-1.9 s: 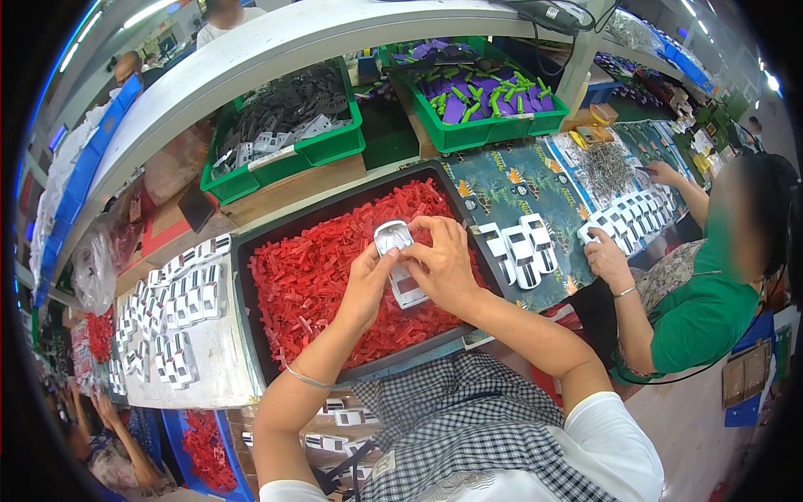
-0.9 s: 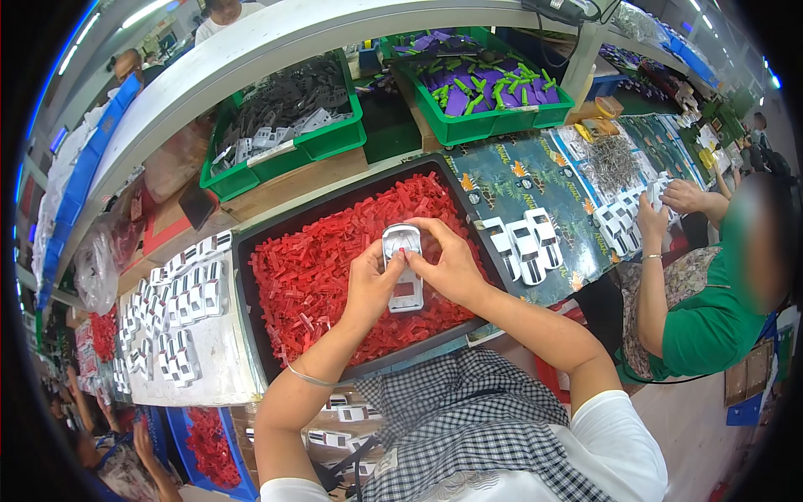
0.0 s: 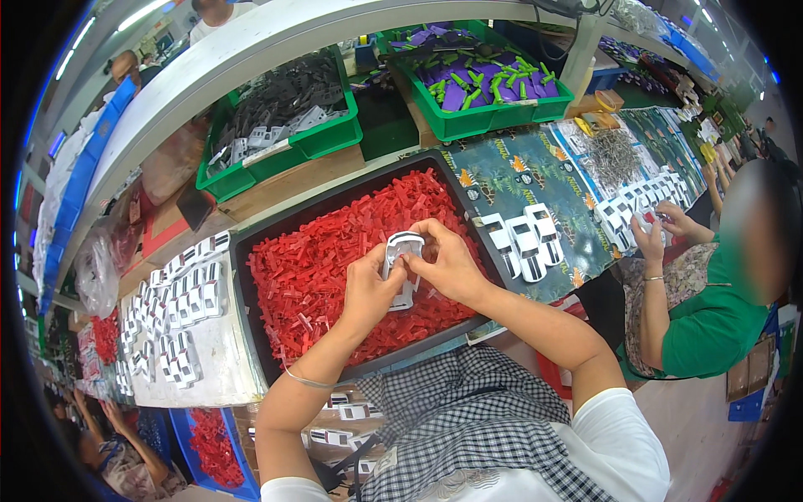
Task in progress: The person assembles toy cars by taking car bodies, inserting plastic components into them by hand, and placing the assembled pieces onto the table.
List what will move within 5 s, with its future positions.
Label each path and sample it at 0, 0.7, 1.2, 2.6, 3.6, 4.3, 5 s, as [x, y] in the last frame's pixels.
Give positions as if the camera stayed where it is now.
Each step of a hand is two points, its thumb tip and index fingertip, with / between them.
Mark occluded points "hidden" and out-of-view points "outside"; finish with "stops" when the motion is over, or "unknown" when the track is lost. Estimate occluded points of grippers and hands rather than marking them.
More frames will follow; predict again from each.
white toy car body: [401, 267] [270, 272] [202, 343] [180, 355] stops
white toy car body: [545, 233] [546, 234] [546, 235] [488, 239] [338, 244] [362, 252] [368, 250]
left hand: [402, 262]/[402, 255] [302, 270]/[288, 245] [208, 352]/[192, 340] [352, 299]/[342, 250] [322, 216]/[344, 214] [341, 224]/[361, 223] [363, 234]/[371, 224]
right hand: [406, 257]/[409, 235] [511, 225]/[515, 202] [551, 258]/[563, 240] [529, 243]/[517, 229] [408, 262]/[402, 259] [371, 246]/[367, 241] [376, 243]/[378, 237]

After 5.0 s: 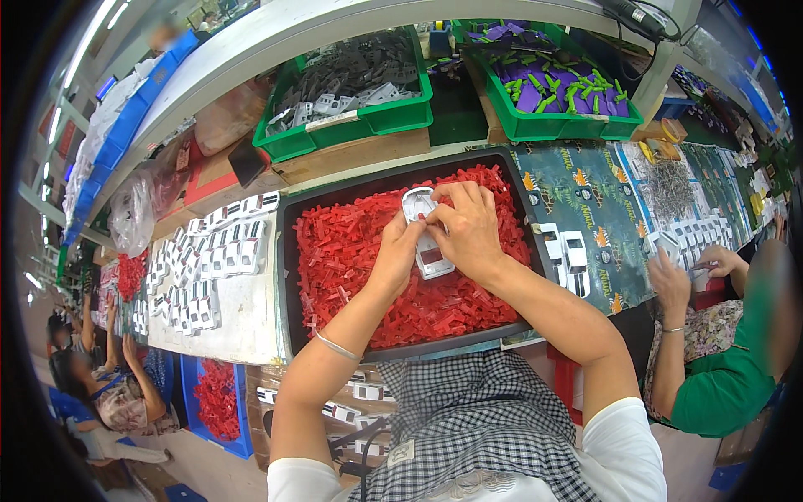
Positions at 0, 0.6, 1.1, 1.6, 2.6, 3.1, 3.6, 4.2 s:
white toy car body: [427, 232] [422, 234] [437, 237] [430, 240] [221, 268] [211, 296] stops
white toy car body: [576, 262] hidden hidden hidden hidden [598, 255] [619, 251] [392, 211]
left hand: [420, 216]/[430, 208] [437, 217]/[440, 207] [453, 210]/[441, 197] [449, 214]/[436, 198] [256, 272]/[243, 249] [215, 304]/[204, 291] [260, 265]/[249, 244] [374, 198]/[406, 188]
right hand: [432, 227]/[436, 221] [451, 204]/[450, 181] [464, 205]/[458, 182] [454, 207]/[448, 189] [568, 221]/[572, 200] [592, 271]/[606, 248] [600, 257]/[620, 240] [454, 257]/[445, 244]

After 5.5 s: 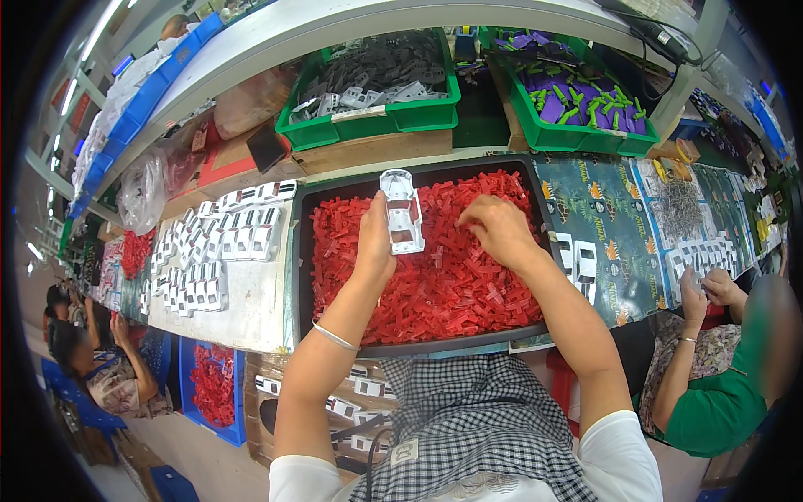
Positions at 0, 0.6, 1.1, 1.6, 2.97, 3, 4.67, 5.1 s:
white toy car body: [401, 212] [437, 232] [439, 233] [440, 235] [445, 243] [444, 244] hidden hidden
white toy car body: hidden hidden [608, 275] [608, 275] [608, 275] [608, 275] [603, 223] [535, 239]
small red plastic insert: [458, 225] [434, 219] [436, 220] [441, 220] [447, 232] [445, 231] hidden hidden
left hand: [378, 192]/[404, 197] [419, 211]/[436, 210] [431, 219]/[443, 208] [432, 220]/[444, 210] [446, 237]/[451, 230] [444, 235]/[447, 229] [411, 453]/[422, 427] [183, 424]/[157, 400]
right hand: [476, 226]/[469, 217] [445, 231]/[443, 224] [446, 234]/[443, 226] [449, 232]/[449, 225] [450, 230]/[453, 205] [450, 231]/[453, 205] [619, 250]/[630, 238] [593, 244]/[582, 237]

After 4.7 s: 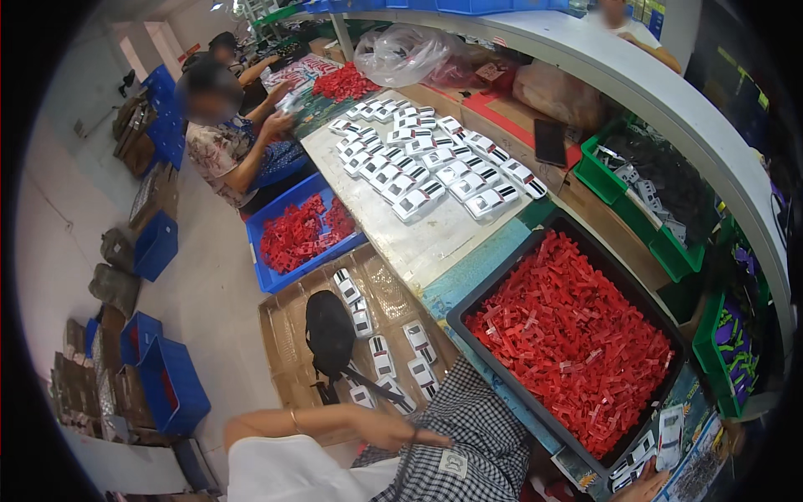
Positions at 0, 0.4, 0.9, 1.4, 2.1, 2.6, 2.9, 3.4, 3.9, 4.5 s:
white toy car body: [669, 437] [648, 408] [623, 338] [609, 294] [623, 328] [624, 333] [632, 321] [635, 333] stops
small red plastic insert: hidden hidden hidden [613, 338] [618, 327] [621, 318] stops
left hand: [426, 457]/[453, 447] [319, 275]/[318, 228] [638, 305]/[636, 336] [608, 251]/[624, 281] [631, 296]/[633, 320] [631, 296]/[633, 326] [620, 281]/[628, 308] [617, 288]/[623, 311] [615, 288]/[622, 307] [616, 311]/[623, 309]
right hand: [653, 463]/[664, 463] [662, 444]/[659, 433] [645, 360]/[654, 341] [614, 346]/[618, 339] [621, 342]/[622, 329] [625, 337]/[625, 332] [620, 327]/[625, 320] [619, 326]/[625, 323] [613, 326]/[619, 323] [619, 326]/[645, 303]

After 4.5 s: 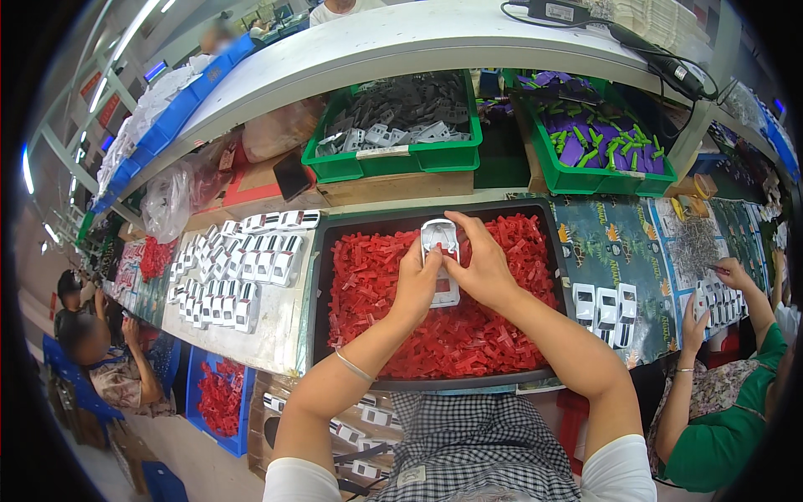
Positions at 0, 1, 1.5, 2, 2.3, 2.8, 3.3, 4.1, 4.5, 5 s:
white toy car body: [440, 262] [441, 263] [275, 283] [246, 304] [238, 299] [236, 302] stops
white toy car body: [625, 314] [625, 314] [625, 314] [625, 314] [625, 314] [625, 314] [625, 270] [415, 250] [415, 252] [433, 268]
small red plastic insert: hidden hidden hidden hidden hidden hidden hidden [480, 296] [478, 294] [448, 250]
left hand: [436, 248]/[443, 239] [443, 255]/[446, 243] [297, 292]/[278, 272] [263, 304]/[245, 294] [256, 297]/[237, 288] [259, 296]/[247, 278] [481, 261]/[482, 240] [413, 211]/[440, 218] [416, 215]/[440, 221] [440, 231]/[462, 237]
right hand: [448, 256]/[450, 218] [450, 250]/[451, 228] [464, 238]/[462, 214] [468, 247]/[462, 233] [485, 242]/[482, 226] [584, 357]/[590, 311] [650, 283]/[651, 271] [485, 300]/[487, 293] [485, 295]/[483, 290] [459, 261]/[452, 255]

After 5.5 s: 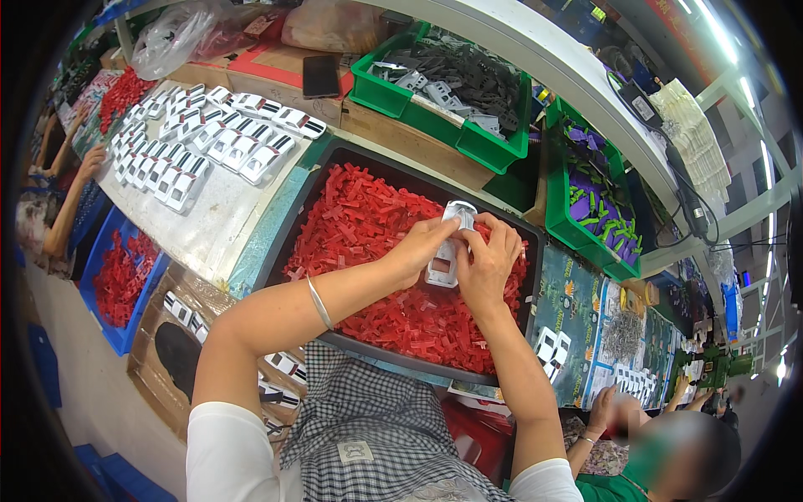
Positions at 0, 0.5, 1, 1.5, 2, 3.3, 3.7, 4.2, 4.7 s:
white toy car body: [449, 243] [450, 253] [450, 257] [454, 258] [400, 204] [181, 181] stops
white toy car body: hidden hidden hidden [555, 357] hidden [563, 327] [482, 262] [429, 218] [446, 245]
small red plastic insert: hidden hidden hidden hidden hidden hidden hidden [441, 271] [447, 230]
left hand: [451, 217]/[464, 227] [459, 239]/[466, 241] [456, 247]/[458, 246] [454, 251]/[455, 250] [401, 207]/[401, 197] [269, 171]/[265, 136] [471, 254]/[481, 229] [437, 192]/[443, 197] [446, 214]/[452, 224]
right hand: [462, 244]/[466, 234] [464, 243]/[475, 211] [459, 244]/[470, 219] [460, 247]/[468, 223] [526, 278]/[534, 257] [580, 356]/[579, 340] [507, 261]/[500, 244] [446, 279]/[447, 274] [455, 242]/[457, 235]

